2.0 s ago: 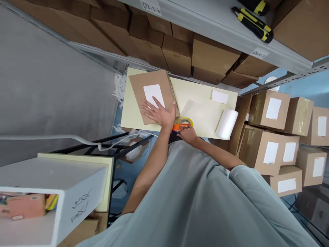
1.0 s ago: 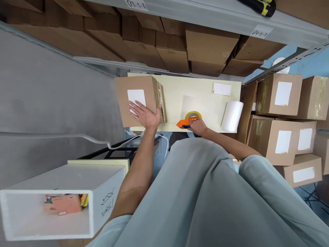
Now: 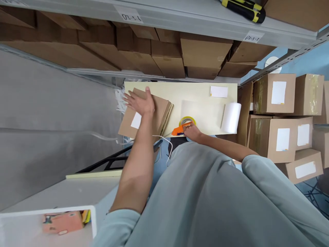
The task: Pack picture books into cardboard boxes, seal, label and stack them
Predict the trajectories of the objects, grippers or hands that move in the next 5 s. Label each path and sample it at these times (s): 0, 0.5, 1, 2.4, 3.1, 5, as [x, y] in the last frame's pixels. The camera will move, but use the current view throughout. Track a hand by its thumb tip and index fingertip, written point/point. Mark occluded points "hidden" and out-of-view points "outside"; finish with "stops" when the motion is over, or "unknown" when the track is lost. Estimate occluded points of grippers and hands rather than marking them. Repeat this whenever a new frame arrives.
small labelled cardboard box: [145, 117] [149, 121] [147, 123] [131, 145] [131, 145] [176, 123]
orange and blue tape dispenser: [184, 127] [177, 131] [202, 109] outside outside outside
left hand: [148, 92]/[127, 91] [164, 104]/[148, 93] [169, 109]/[157, 96] [153, 28]/outside [121, 108]/[108, 96] unknown
right hand: [186, 133]/[184, 129] [180, 139]/[178, 133] [202, 118]/[204, 111] [162, 16]/outside [168, 32]/[171, 3] [194, 112]/[200, 115]

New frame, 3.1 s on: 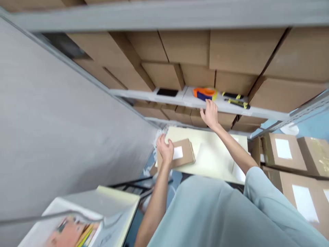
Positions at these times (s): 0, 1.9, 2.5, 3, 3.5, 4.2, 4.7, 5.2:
small labelled cardboard box: [177, 153] [196, 154] [197, 155] [199, 156] [200, 144] [199, 148] stops
white adhesive label: [232, 138] [232, 138] [232, 138] [232, 138] [232, 138] [232, 138] [232, 138] [242, 138]
right hand: [201, 110]/[205, 101] [209, 149]/[214, 153] [203, 150]/[215, 141] [214, 151]/[216, 154] [215, 158]/[217, 155] [226, 142]/[225, 140] [228, 143]/[224, 141] [245, 139]/[246, 133]

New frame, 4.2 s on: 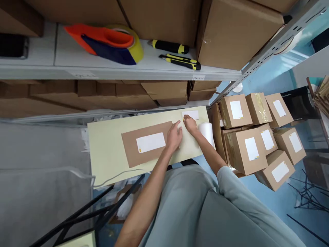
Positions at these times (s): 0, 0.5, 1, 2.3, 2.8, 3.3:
white adhesive label: [191, 115] [191, 115] [201, 112] [200, 119] [140, 156] [137, 164]
left hand: [179, 128]/[180, 121] [183, 129]/[183, 123] [191, 124]/[194, 115] [195, 125]/[195, 112] [128, 163]/[136, 160] [115, 195]/[124, 189]
right hand: [185, 121]/[183, 119] [187, 122]/[183, 121] [204, 113]/[204, 106] [206, 130]/[203, 120] [161, 149]/[167, 149] [141, 172]/[155, 163]

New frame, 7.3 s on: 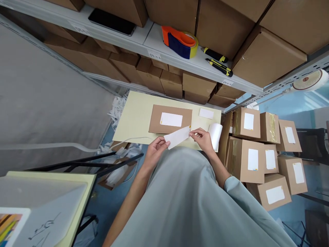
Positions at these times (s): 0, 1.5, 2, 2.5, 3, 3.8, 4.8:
white adhesive label: [177, 137] [169, 120] [170, 119] stops
left hand: [171, 141]/[168, 142] [158, 118]/[158, 119] [161, 118]/[160, 119] [161, 118]/[161, 119] [162, 119]/[161, 120] [166, 121]/[161, 119] [166, 119]/[161, 120]
right hand: [189, 132]/[190, 134] [178, 120]/[180, 123] [181, 121]/[181, 123] [181, 122]/[181, 125] [182, 123]/[181, 125] [180, 123]/[182, 124] [173, 124]/[181, 122]

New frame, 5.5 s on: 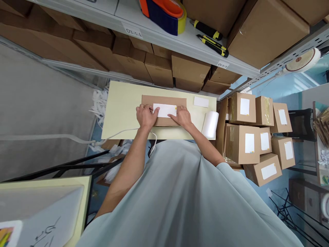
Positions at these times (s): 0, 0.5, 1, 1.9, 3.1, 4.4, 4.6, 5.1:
small labelled cardboard box: [164, 111] [164, 111] [164, 111] [164, 111] [148, 101] [230, 220] [229, 217] [230, 197]
white adhesive label: [165, 110] [165, 110] [165, 110] [165, 110] [162, 90] [238, 213] [236, 212] hidden
left hand: [158, 108]/[153, 111] [162, 111]/[153, 111] [158, 108]/[153, 109] [157, 113]/[153, 104] [122, 107]/[127, 92] [221, 207]/[223, 206] [222, 210]/[223, 208] [223, 198]/[224, 197]
right hand: [168, 114]/[175, 112] [171, 113]/[175, 112] [169, 108]/[176, 107] [171, 113]/[173, 105] unknown

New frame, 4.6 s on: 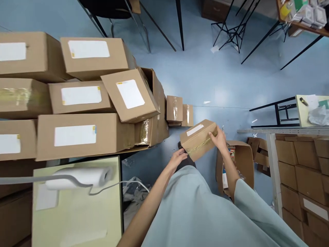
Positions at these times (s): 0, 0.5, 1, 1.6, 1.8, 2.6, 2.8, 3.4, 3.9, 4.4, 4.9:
small labelled cardboard box: [198, 139] [196, 119] [187, 110] [185, 111] [185, 111] hidden hidden hidden hidden hidden hidden
strip of clear tape: hidden hidden hidden [145, 117] [138, 116] outside outside outside outside outside outside
left hand: [187, 154]/[189, 149] [193, 131]/[192, 130] [185, 127]/[183, 127] [142, 121]/[135, 118] [136, 119]/[129, 115] outside outside outside outside outside outside
right hand: [210, 132]/[215, 124] [196, 111]/[199, 105] [182, 113]/[184, 108] [150, 113]/[152, 110] [137, 110]/[142, 106] outside outside outside outside outside outside

